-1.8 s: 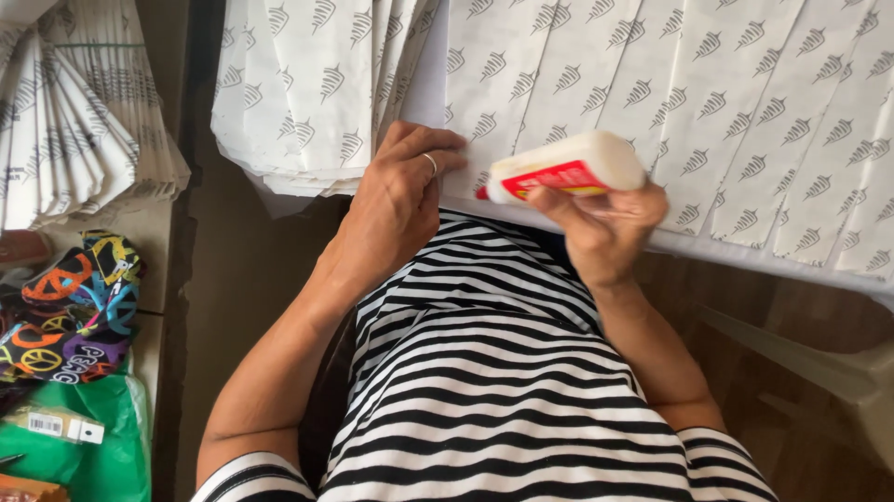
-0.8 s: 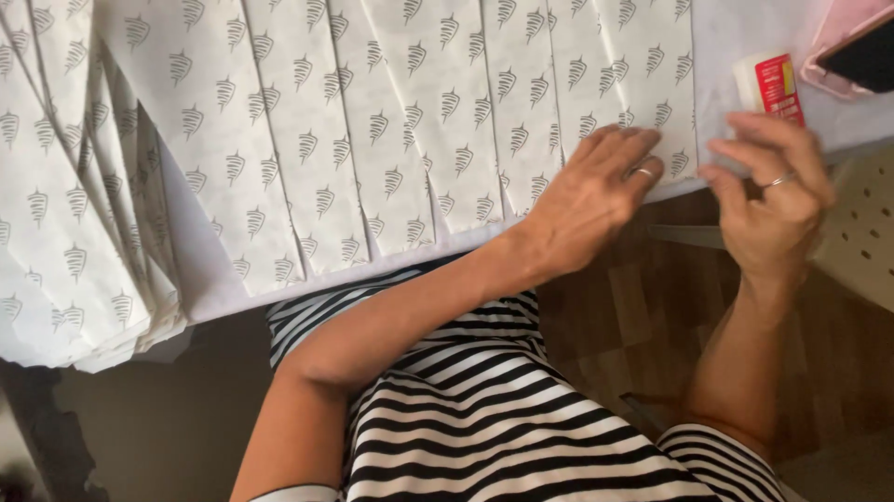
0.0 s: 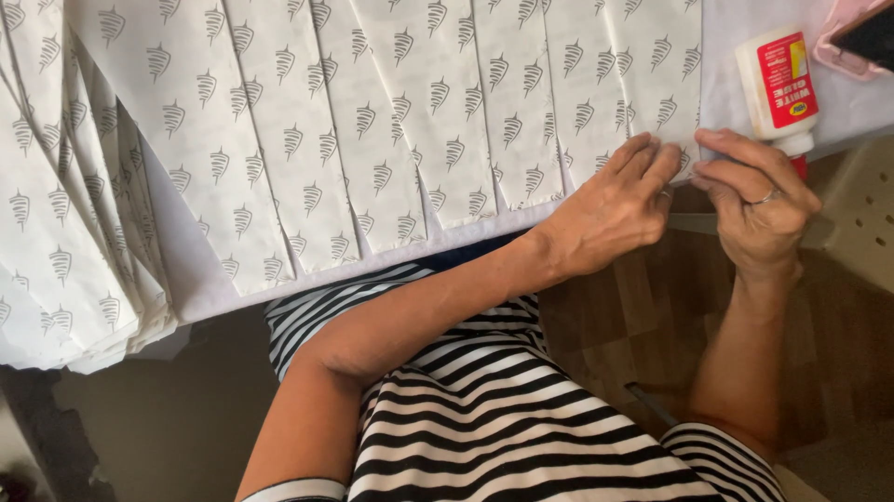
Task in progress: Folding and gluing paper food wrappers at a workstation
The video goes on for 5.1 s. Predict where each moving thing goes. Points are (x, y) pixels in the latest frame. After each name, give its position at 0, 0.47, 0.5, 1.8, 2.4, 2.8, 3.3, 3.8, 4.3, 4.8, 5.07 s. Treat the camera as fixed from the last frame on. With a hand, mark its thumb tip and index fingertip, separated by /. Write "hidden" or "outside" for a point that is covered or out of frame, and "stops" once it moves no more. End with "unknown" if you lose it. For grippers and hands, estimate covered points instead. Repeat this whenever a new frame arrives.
left hand: (654, 184)/(655, 186) (666, 186)/(667, 176) (668, 186)/(669, 174) (658, 147)/(654, 148) (632, 168)/(656, 162) (572, 184)/(592, 166) (573, 198)/(580, 200) (578, 174)/(582, 172) (600, 167)/(589, 149) (571, 181)/(588, 164) (567, 199)/(583, 184)
right hand: (704, 157)/(698, 165) (703, 156)/(696, 168) (703, 155)/(696, 167) (680, 144)/(711, 145) (701, 146)/(711, 136) (695, 149)/(678, 134) (632, 178)/(629, 187) (622, 173)/(643, 175) (616, 170)/(637, 165) (602, 170)/(632, 162) (644, 167)/(622, 163)

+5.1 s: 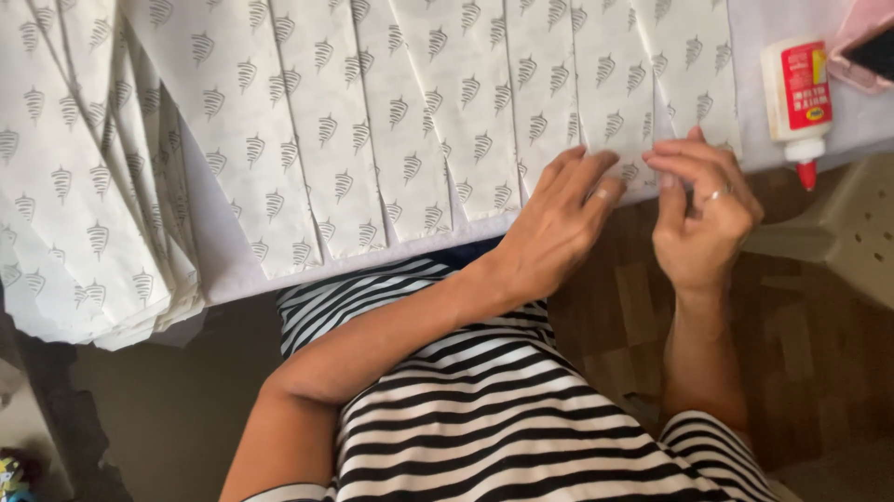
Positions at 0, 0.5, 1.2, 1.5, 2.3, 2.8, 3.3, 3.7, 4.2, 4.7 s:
batch of printed paper wrappers: (468, 109) (468, 109) (468, 109) (468, 109) (467, 113) (467, 116) (467, 121) (466, 121) (455, 117) (450, 127)
left hand: (592, 194)/(609, 180) (543, 213)/(539, 206) (538, 208)/(531, 199) (512, 210)/(536, 189) (478, 231)/(477, 210) (473, 233)/(473, 234) (474, 220)/(462, 227) (468, 225)/(463, 221) (410, 250)/(401, 234) (405, 238)/(396, 247)
right hand: (671, 164)/(650, 159) (566, 207)/(570, 195) (554, 187)/(583, 184) (581, 180)/(585, 182) (502, 223)/(503, 199) (511, 223)/(513, 222) (503, 209)/(524, 212) (509, 204)/(514, 196) (429, 242)/(429, 224) (427, 230)/(441, 233)

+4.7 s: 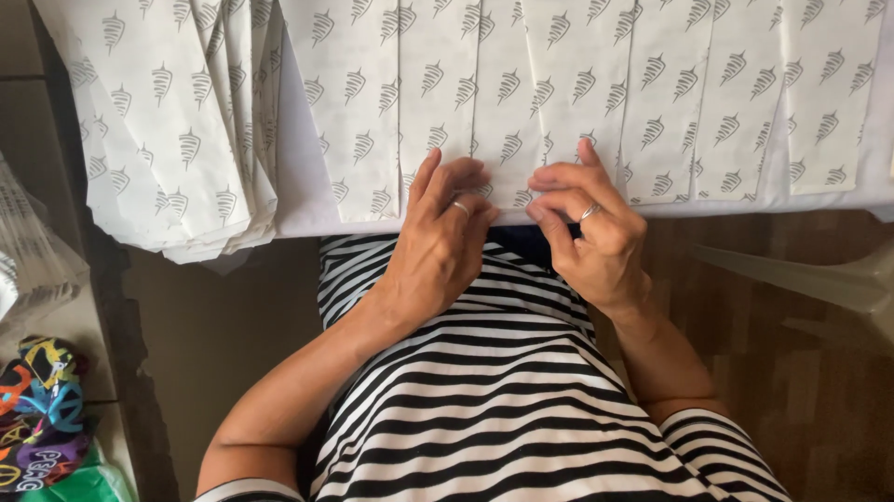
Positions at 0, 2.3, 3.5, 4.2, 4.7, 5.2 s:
batch of printed paper wrappers: (573, 95) (597, 90) (576, 81) (585, 82) (565, 89) (546, 89)
left hand: (497, 204)/(483, 211) (476, 212)/(490, 205) (426, 213)/(417, 210) (415, 202)/(408, 204) (412, 216)/(413, 208) (345, 223)/(341, 215)
right hand: (524, 199)/(536, 205) outside (459, 206)/(467, 209) (459, 195)/(454, 183) (452, 202)/(441, 182) (382, 222)/(383, 210)

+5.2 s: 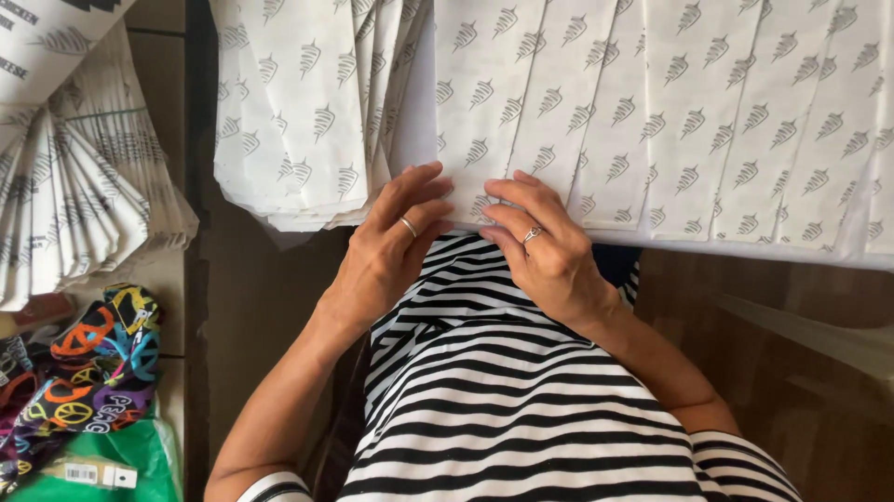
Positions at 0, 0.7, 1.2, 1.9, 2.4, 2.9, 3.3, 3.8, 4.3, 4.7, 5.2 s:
batch of printed paper wrappers: (677, 119) (677, 126) (690, 123) (710, 114) (714, 98) (692, 76) (693, 103) (693, 103) (693, 103) (693, 103) (684, 85)
left hand: (449, 216)/(449, 208) (452, 205)/(437, 207) (437, 201)/(445, 200) (458, 201)/(475, 188) (615, 198)/(577, 105) (678, 137)/(632, 48) (610, 164)/(596, 93) (577, 273)/(575, 268) (605, 263)/(610, 253) (624, 303)/(639, 287) (660, 78)/(603, 22)
right hand: (483, 220)/(487, 210) (475, 207)/(487, 203) (487, 205)/(478, 193) (682, 164)/(741, 114) (725, 191)/(827, 134) (677, 169)/(760, 106) (741, 191)/(791, 159) (592, 266)/(597, 250) (594, 252)/(594, 244) (646, 313)/(631, 287) (710, 99)/(773, 82)

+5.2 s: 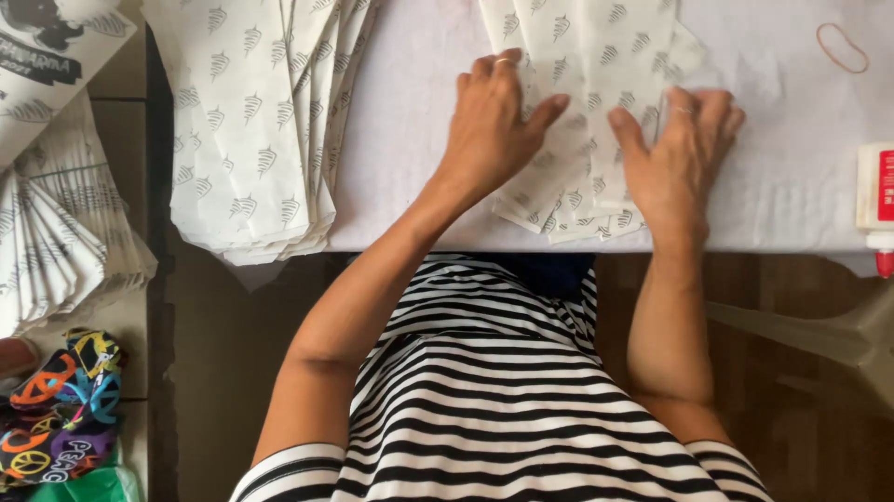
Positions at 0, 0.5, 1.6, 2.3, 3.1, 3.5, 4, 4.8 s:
batch of printed paper wrappers: (587, 105) (580, 112) (524, 72) (592, 135) (602, 149) (601, 147) stops
left hand: (563, 100)/(512, 59) (596, 146)/(538, 106) (532, 103)/(492, 69) (450, 134)/(387, 48) (515, 139)/(509, 76) stops
right hand: (615, 115)/(665, 97) (592, 105)/(644, 85) (619, 136)/(662, 67) (679, 157)/(721, 137) (766, 162)/(778, 153) (732, 164)/(744, 167) (735, 165)/(763, 155) (733, 173)/(756, 158)

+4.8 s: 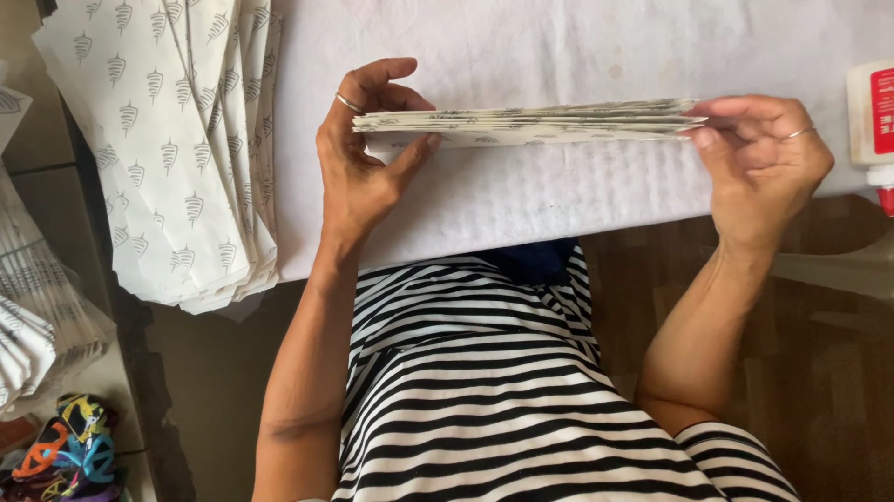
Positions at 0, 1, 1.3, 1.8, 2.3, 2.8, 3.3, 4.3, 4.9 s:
batch of printed paper wrappers: (528, 123) (523, 120) (526, 119) (526, 119) (527, 117) (526, 119) (525, 123) (532, 167) (493, 319)
left hand: (435, 134)/(409, 71) (435, 134)/(410, 74) (434, 134)/(411, 76) (432, 134)/(412, 80) (430, 135)/(411, 80) (435, 134)/(414, 78) (437, 130)/(417, 82) (440, 171)/(410, 110) (724, 480)/outside
right hand: (693, 126)/(715, 105) (699, 90)/(695, 83) (677, 136)/(687, 80) (694, 97)/(710, 75) (679, 103)/(709, 72) (700, 110)/(682, 90) (699, 102)/(679, 89) (688, 158)/(716, 148) (704, 415)/(717, 389)

